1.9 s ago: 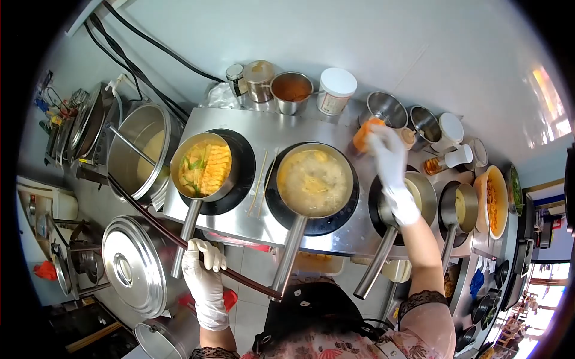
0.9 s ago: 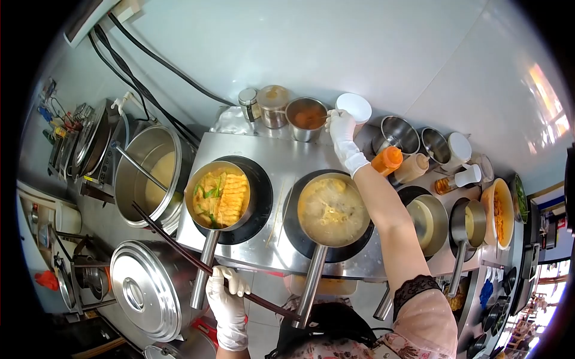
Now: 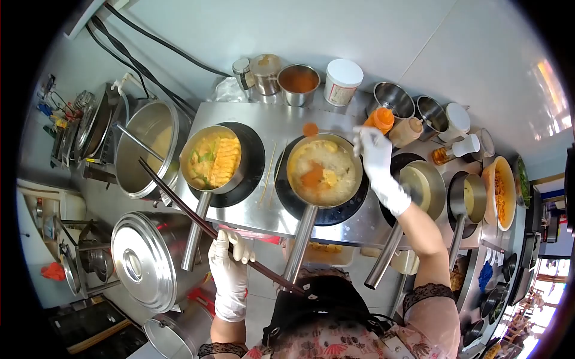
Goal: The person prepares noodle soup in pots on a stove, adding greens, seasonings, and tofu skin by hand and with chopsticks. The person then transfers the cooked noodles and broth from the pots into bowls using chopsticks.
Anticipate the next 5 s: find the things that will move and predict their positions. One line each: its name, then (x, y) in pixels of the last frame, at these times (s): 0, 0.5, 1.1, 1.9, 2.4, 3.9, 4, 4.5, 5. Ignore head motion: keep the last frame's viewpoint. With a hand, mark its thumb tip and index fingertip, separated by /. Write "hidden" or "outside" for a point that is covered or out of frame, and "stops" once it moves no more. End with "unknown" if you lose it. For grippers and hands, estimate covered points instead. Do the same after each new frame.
long dark wooden chopsticks: (218, 237) (216, 231) (231, 237) (260, 243) (324, 211) (355, 228) (362, 217) (396, 235) (415, 230)
orange squeeze bottle: (378, 121) (378, 121) (385, 155) (377, 150) (365, 118) stops
small metal seasoning spoon: (325, 131) (314, 87) (314, 87) (314, 87) (314, 87) (314, 87) (314, 87) hidden hidden
left hand: (219, 232)/(234, 242) (215, 226)/(230, 236) (235, 233)/(249, 243) (255, 234)/(271, 244) (299, 186)/(317, 194) (251, 246)/(257, 249) (261, 257)/(263, 258) (294, 264)/(297, 264) (305, 247)/(307, 247)
right hand: (360, 133)/(354, 132) (356, 137)/(366, 136) (375, 158)/(367, 143) (386, 158)/(384, 136) (378, 154)/(388, 127) (359, 227)/(358, 222) (359, 216)/(358, 210) (384, 231)/(382, 225) (408, 231)/(405, 223)

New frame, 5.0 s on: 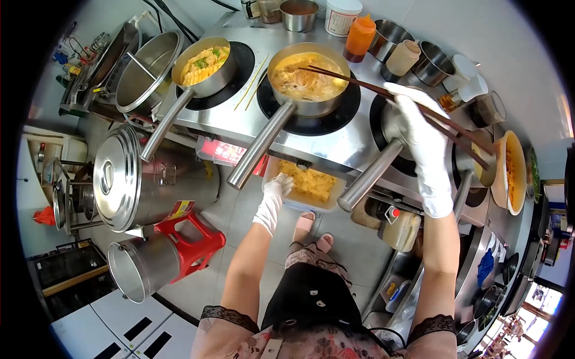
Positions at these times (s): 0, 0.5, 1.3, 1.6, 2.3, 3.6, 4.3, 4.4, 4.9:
long dark wooden chopsticks: (402, 101) (402, 101) (419, 105) (409, 104) (412, 113) (501, 165) (543, 223) (542, 220) (547, 231)
left hand: (282, 174)/(286, 175) (279, 176)/(284, 179) (284, 178)/(286, 180) (296, 184)/(289, 174) (300, 173)/(297, 176) (348, 50)/(342, 46) (545, 199)/(544, 195) (547, 200)/(545, 196) (538, 185)/(543, 173)
right hand: (392, 99)/(387, 90) (388, 99)/(384, 92) (436, 104)/(428, 101) (449, 110)/(438, 108) (471, 142)/(456, 131) (511, 183)/(507, 173) (545, 222)/(545, 220) (544, 219)/(544, 217) (548, 232)/(548, 229)

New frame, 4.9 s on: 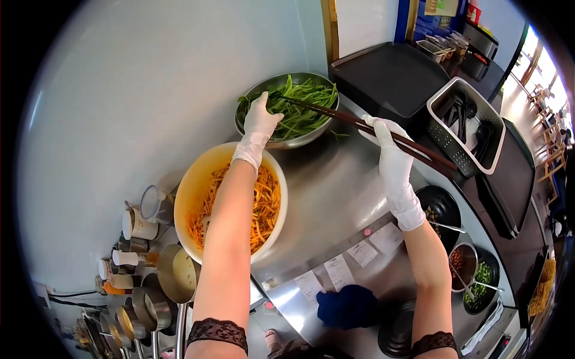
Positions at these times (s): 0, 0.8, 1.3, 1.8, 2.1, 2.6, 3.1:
long dark wooden chopsticks: (370, 128) (416, 123) (345, 130) (123, 314) outside (121, 347) (115, 338)
handful of leafy greens: (272, 97) (244, 76) (93, 139) (86, 327) (114, 327) (110, 340) (109, 336)
left hand: (284, 114)/(267, 93) (239, 69)/(234, 73) (66, 156)/(70, 153) (84, 326)/(85, 326) (110, 324)/(112, 325) (108, 349)/(106, 345) outside
right hand: (377, 122)/(369, 118) (428, 116)/(416, 112) (411, 146)/(387, 130) outside/(130, 338) outside (122, 348)/(120, 346) (116, 341)/(115, 338)

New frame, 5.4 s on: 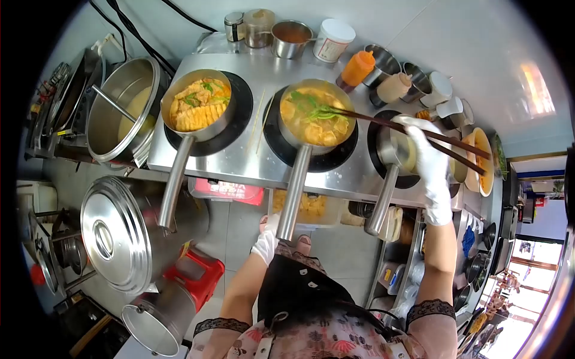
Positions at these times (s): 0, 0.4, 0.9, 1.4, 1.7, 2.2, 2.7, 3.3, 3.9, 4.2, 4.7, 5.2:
long dark wooden chopsticks: (410, 132) (422, 170) (417, 182) (292, 101) (220, 104) (330, 110) (515, 287) (497, 324) (500, 306) (492, 297) (487, 283) (482, 296)
long-handled steel saucepan: (198, 103) (198, 103) (198, 103) (198, 103) (196, 104) (206, 91) (405, 153) (473, 262) (482, 258) (484, 256) stops
ridged yellow tofu skin: (199, 117) (199, 117) (199, 117) (199, 117) (197, 119) (202, 120) (409, 187) (468, 274) (500, 278) (495, 267) (492, 255) (489, 267)
left hand: (280, 209)/(289, 211) (295, 194)/(294, 193) (296, 189)/(297, 191) (153, 184)/(181, 188) (185, 190)/(188, 186) (174, 237)/(178, 221) (380, 323)/(371, 304) (465, 297)/(462, 291) (491, 266)/(489, 262) (493, 267)/(490, 263) (488, 272)/(485, 268) (489, 270)/(488, 265)
right hand: (406, 128)/(402, 124) (428, 172)/(425, 166) (434, 191)/(428, 182) (295, 103)/(292, 93) (208, 107)/(207, 102) (299, 117)/(286, 99) (514, 296)/(512, 288) (499, 327)/(498, 323) (500, 304)/(500, 303) (494, 301)/(493, 299) (486, 293)/(486, 291) (482, 305)/(482, 303)

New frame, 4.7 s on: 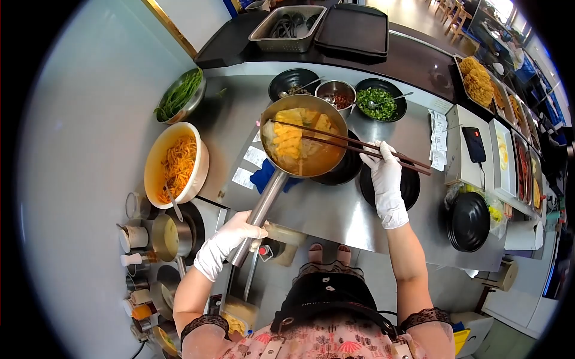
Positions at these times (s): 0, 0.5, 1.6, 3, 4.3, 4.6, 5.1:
long dark wooden chopsticks: (354, 145) (394, 148) (411, 161) (411, 155) (413, 180) (426, 179) (429, 154)
long-handled steel saucepan: (304, 136) (300, 134) (300, 127) (293, 117) (290, 117) (283, 113) (230, 178)
ridged yellow tofu skin: (288, 136) (318, 134) (350, 155) (333, 150) stops
left hand: (266, 233)/(267, 226) (266, 226)/(263, 218) (270, 218)/(264, 205) (254, 205)/(250, 190) (258, 211)/(251, 195) (272, 217)/(263, 207) (241, 321)/(248, 308)
right hand: (384, 144)/(378, 143) (418, 147)/(414, 147) (438, 161)/(433, 160) (398, 150)/(396, 142) (403, 181)/(405, 175) (421, 176)/(422, 172) (459, 163)/(447, 154)

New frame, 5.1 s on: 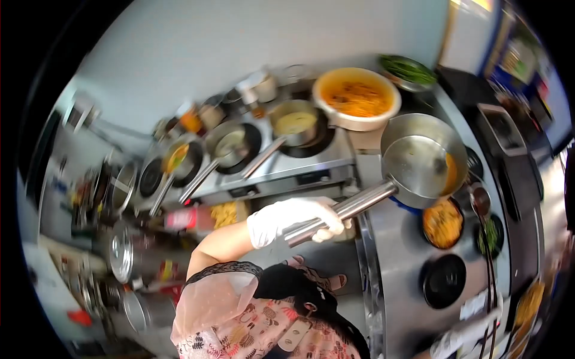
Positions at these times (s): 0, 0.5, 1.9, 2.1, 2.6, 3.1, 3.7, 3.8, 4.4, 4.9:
long dark wooden chopsticks: (491, 287) (216, 160) (164, 144) (163, 149) (181, 149) (188, 221) outside outside (447, 323) (455, 317)
long-handled steel saucepan: (423, 160) (147, 146) (146, 175) (146, 175) (146, 175) (146, 175) (146, 175) (146, 175) hidden hidden
long-handled steel saucepan: (181, 158) (181, 158) (176, 159) (177, 158) (177, 146) (236, 164) (371, 262) (389, 267) (452, 269) (453, 264)
handful of leafy greens: hidden (184, 161) (184, 161) (184, 155) (201, 138) (272, 147) (381, 240) (400, 245) (449, 255) (454, 263)
left hand: (343, 229)/(349, 228) (134, 198)/(139, 198) (159, 196)/(164, 197) (160, 199)/(163, 199) (146, 200)/(150, 197) (161, 228)/(169, 225) (242, 304)/(251, 297) (260, 308)/(269, 301) (363, 288)/(366, 282) (385, 294)/(386, 287)
right hand: (496, 309)/(495, 299) (227, 164)/(228, 159) (163, 145)/(164, 145) (162, 151)/(162, 149) (184, 145)/(185, 144) (184, 231)/(191, 224) outside outside (448, 345)/(448, 339) (455, 339)/(454, 334)

